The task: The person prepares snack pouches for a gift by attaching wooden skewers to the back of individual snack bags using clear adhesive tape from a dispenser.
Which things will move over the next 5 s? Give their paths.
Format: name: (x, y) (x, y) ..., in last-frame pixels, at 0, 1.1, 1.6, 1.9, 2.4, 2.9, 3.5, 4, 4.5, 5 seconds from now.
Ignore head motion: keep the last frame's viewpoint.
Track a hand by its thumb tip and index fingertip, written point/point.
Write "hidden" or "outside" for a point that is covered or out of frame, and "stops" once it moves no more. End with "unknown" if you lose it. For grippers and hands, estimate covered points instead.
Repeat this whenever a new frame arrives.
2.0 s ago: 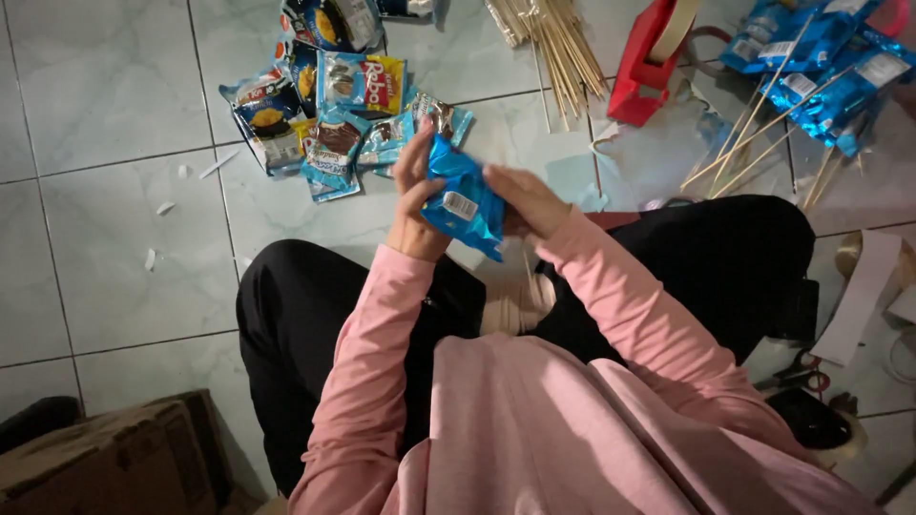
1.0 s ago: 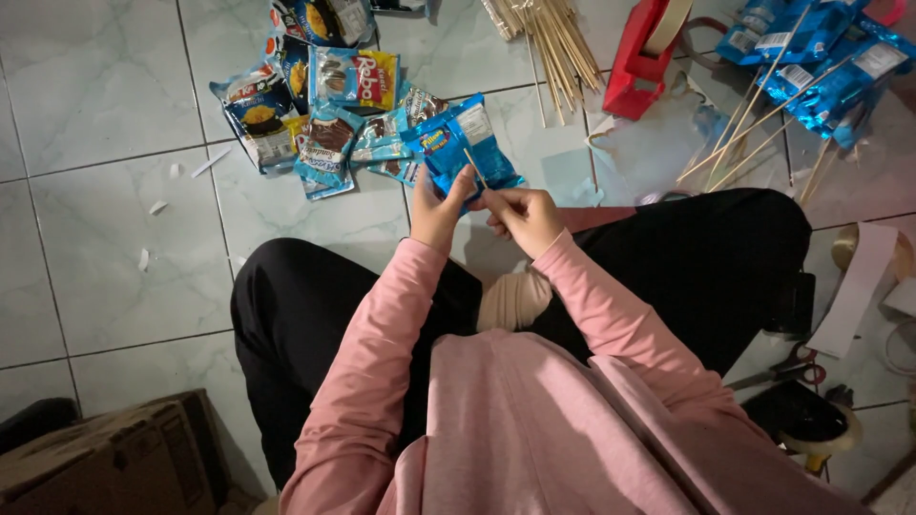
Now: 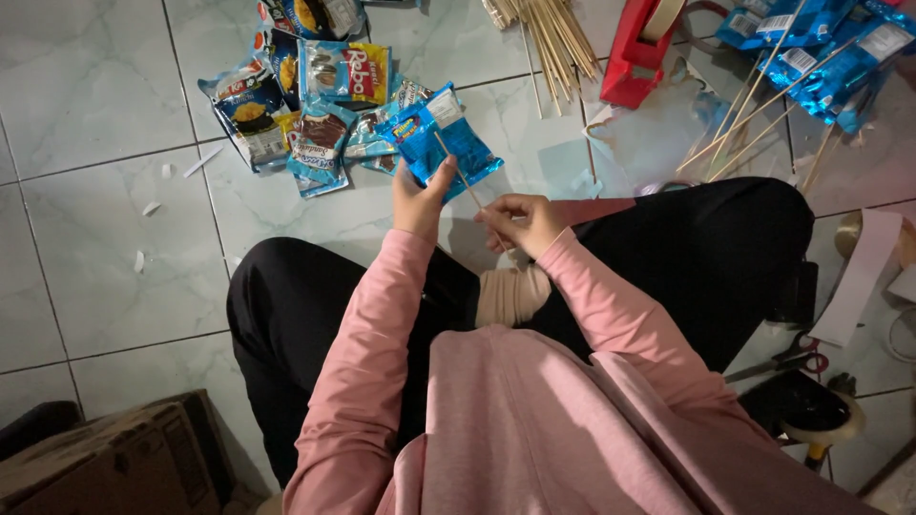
shiny blue snack bag: (441, 142) (462, 157) (468, 157) (481, 160) (488, 169) (488, 166) (461, 162) (455, 163) (459, 174) (468, 169)
wooden skewer: (478, 202) (477, 208) (488, 214) (501, 221) (510, 233) (500, 232) (477, 221) (472, 222) (473, 232) (477, 229)
left hand: (459, 151)/(439, 146) (465, 169)/(457, 153) (480, 173)/(456, 156) (496, 182)/(466, 160) (512, 184)/(478, 163) (496, 191)/(482, 159) (443, 159)/(442, 146) (431, 154)/(438, 147) (452, 150)/(445, 156) (470, 172)/(460, 169)
right hand: (479, 210)/(481, 218) (644, 95)/(641, 103) (582, 115)/(578, 129) (493, 147)/(497, 150) (495, 169)/(535, 134) (636, 61)/(642, 71) (655, 64)/(653, 81) (647, 111)/(623, 105) (466, 184)/(476, 173) (463, 172)/(501, 101)

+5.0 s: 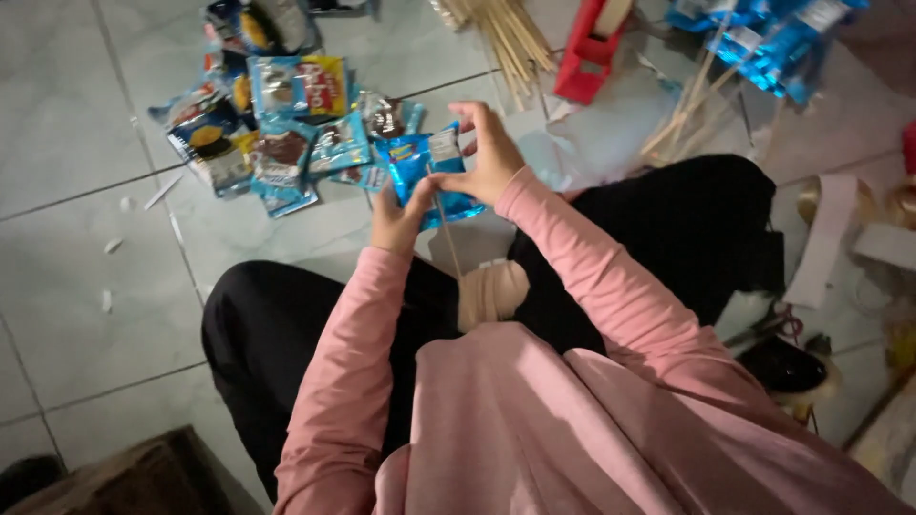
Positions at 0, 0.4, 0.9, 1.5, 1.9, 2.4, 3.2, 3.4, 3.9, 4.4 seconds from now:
shiny blue snack bag: (429, 175) (550, 125) outside hidden hidden hidden hidden hidden hidden hidden
wooden skewer: (447, 233) (529, 212) hidden hidden hidden hidden hidden hidden hidden hidden
light blue chocolate snack pouch: (282, 157) (282, 157) (282, 157) (281, 141) (260, 135) (338, 138) (431, 117) (469, 162) (402, 131) (385, 125)
wooden skewer: hidden hidden hidden (499, 80) (521, 67) (546, 74) (490, 71) (488, 84) (484, 116) (440, 190)
left hand: (433, 177)/(424, 174) (478, 212)/(445, 158) (298, 174)/(287, 160) (314, 166)/(262, 139) (269, 143)/(248, 130) (312, 145)/(342, 127) (398, 144)/(385, 129) (441, 180)/(394, 114) (400, 141)/(405, 138) (387, 140)/(392, 138)
right hand: (426, 178)/(455, 103) (570, 106)/(577, 124) outside (503, 93)/(502, 96) (521, 74)/(504, 66) (529, 88)/(537, 80) (474, 93)/(480, 84) (464, 148)/(462, 141) (479, 110)/(460, 102) (442, 210)/(434, 199)

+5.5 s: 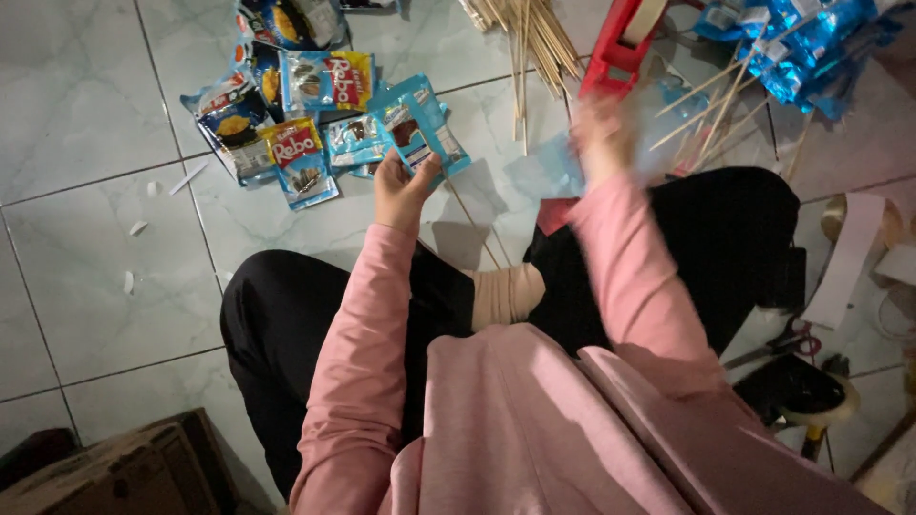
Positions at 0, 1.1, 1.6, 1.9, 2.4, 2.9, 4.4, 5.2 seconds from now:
light blue chocolate snack pouch: (421, 130) (441, 137) (472, 140) (473, 140) (492, 148) (456, 141) (479, 160) (641, 58)
wooden skewer: (462, 205) (473, 211) (498, 215) (499, 214) (510, 221) (484, 214) (489, 222) (546, 186)
left hand: (435, 155)/(427, 145) (458, 163)/(444, 156) (484, 170)/(468, 151) (486, 173)/(469, 155) (504, 183)/(496, 160) (468, 167)/(461, 156) (497, 197)/(478, 172) (447, 169)/(445, 149)
right hand: (586, 102)/(584, 116) (572, 120)/(571, 134) (485, 142)/(489, 142) (482, 152)/(489, 143) (492, 142)/(536, 123) (637, 68)/(636, 74) (476, 182)/(488, 169) (646, 61)/(654, 61)

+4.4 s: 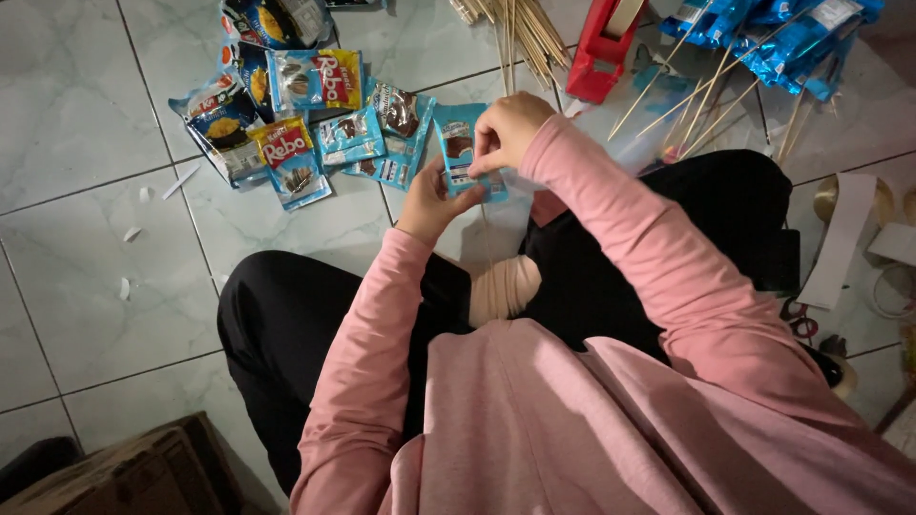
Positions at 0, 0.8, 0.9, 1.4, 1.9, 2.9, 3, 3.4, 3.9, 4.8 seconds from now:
light blue chocolate snack pouch: (469, 152) (629, 45) (736, 15) (680, 109) stops
wooden skewer: (482, 215) (541, 174) (549, 168) (592, 139) stops
light blue chocolate snack pouch: (349, 137) (349, 137) (349, 137) (361, 134) (352, 134) (401, 127) (403, 131) (403, 120) (413, 116) (422, 124)
wooden skewer: hidden hidden hidden hidden (519, 73) (490, 139) (497, 141) (482, 170) (463, 188) (466, 201)
left hand: (489, 189)/(469, 164) (438, 163)/(436, 142) (405, 167)/(392, 143) (344, 172)/(332, 119) (386, 160)/(354, 153) (412, 127)/(407, 126) (413, 127)/(410, 126) (424, 139)/(412, 134) (437, 138)/(422, 135) (437, 151)/(428, 143)
right hand: (468, 175)/(480, 161) (635, 47)/(644, 48) (751, 25)/(754, 17) (662, 46)/(680, 17) (514, 79)/(521, 87) (451, 152)/(454, 145) (455, 154)/(458, 148) (468, 169)/(462, 162) (458, 185)/(453, 181) (620, 60)/(620, 60)

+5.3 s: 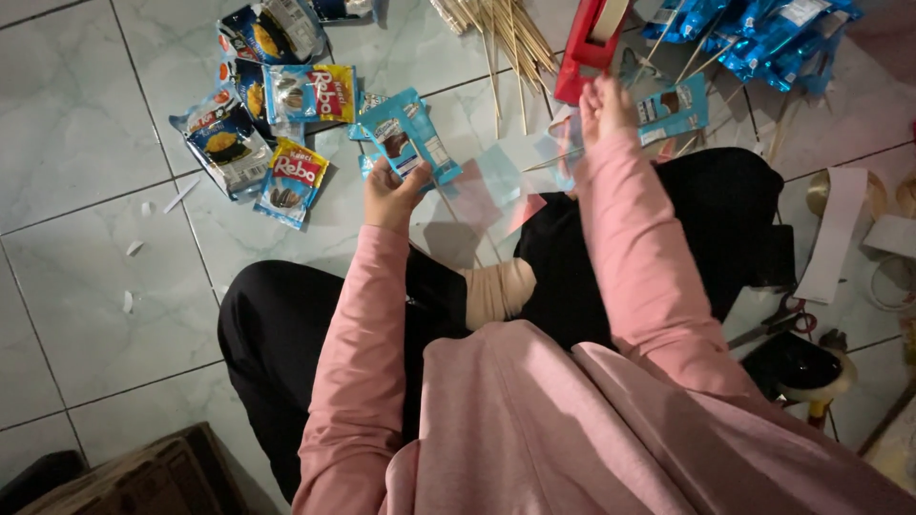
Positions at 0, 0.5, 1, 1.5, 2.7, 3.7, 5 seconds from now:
light blue chocolate snack pouch: (409, 139) (423, 142) (447, 142) (459, 143) (419, 137) (451, 145) (702, 6)
wooden skewer: (457, 215) (466, 214) (476, 206) (488, 216) (469, 212) (474, 225) hidden
left hand: (426, 163)/(414, 158) (439, 164)/(425, 156) (460, 173)/(443, 157) (477, 176)/(466, 159) (434, 161)/(418, 157) (468, 184)/(426, 186) (420, 204)/(391, 138)
right hand: (601, 82)/(596, 87) (522, 118)/(528, 125) (459, 144)/(464, 142) (463, 132)/(500, 114) (590, 100)/(594, 104) (457, 168)/(466, 149) (546, 84)/(538, 84)

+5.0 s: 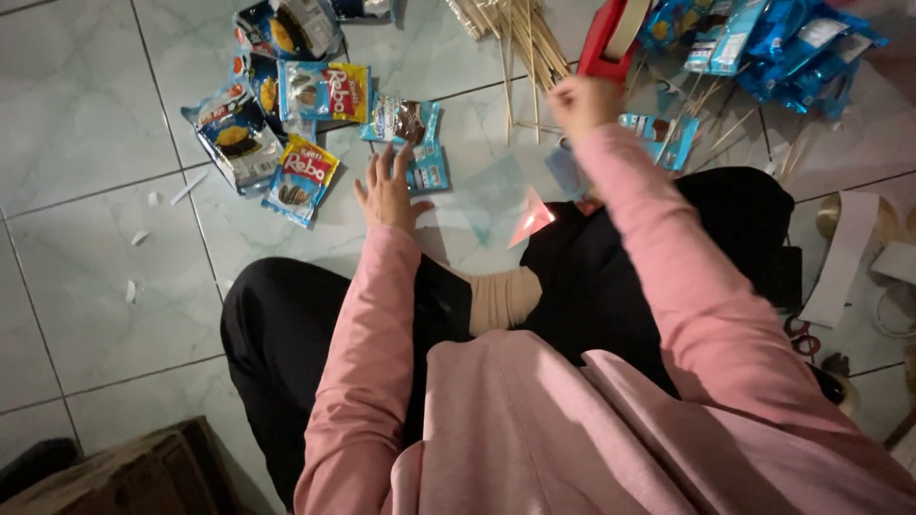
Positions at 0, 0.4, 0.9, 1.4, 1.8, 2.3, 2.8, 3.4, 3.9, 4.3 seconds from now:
light blue chocolate snack pouch: (421, 170) (401, 153) (339, 116) (446, 164) (411, 169) (444, 191) (402, 144) (406, 146) (427, 143) (439, 157)
wooden skewer: hidden (537, 72) (560, 56) (500, 132) (501, 136) (502, 141) (494, 166) (464, 202) (464, 203) (459, 212)
left hand: (429, 209)/(404, 143) (427, 190)/(401, 162) (391, 144)/(409, 127) (462, 177)/(449, 156) (442, 160)/(442, 156) (485, 195)/(469, 171) (407, 147)/(428, 155) (447, 157)/(440, 163) (451, 158)/(441, 163) (442, 166)/(435, 162)
right hand: (562, 97)/(554, 96) (537, 92)/(539, 72) (539, 55)/(536, 47) (477, 162)/(489, 142) (461, 213)/(463, 174) (464, 167)/(476, 156) (486, 151)/(470, 152) (453, 192)/(454, 197) (461, 189)/(464, 193) (621, 80)/(624, 86)

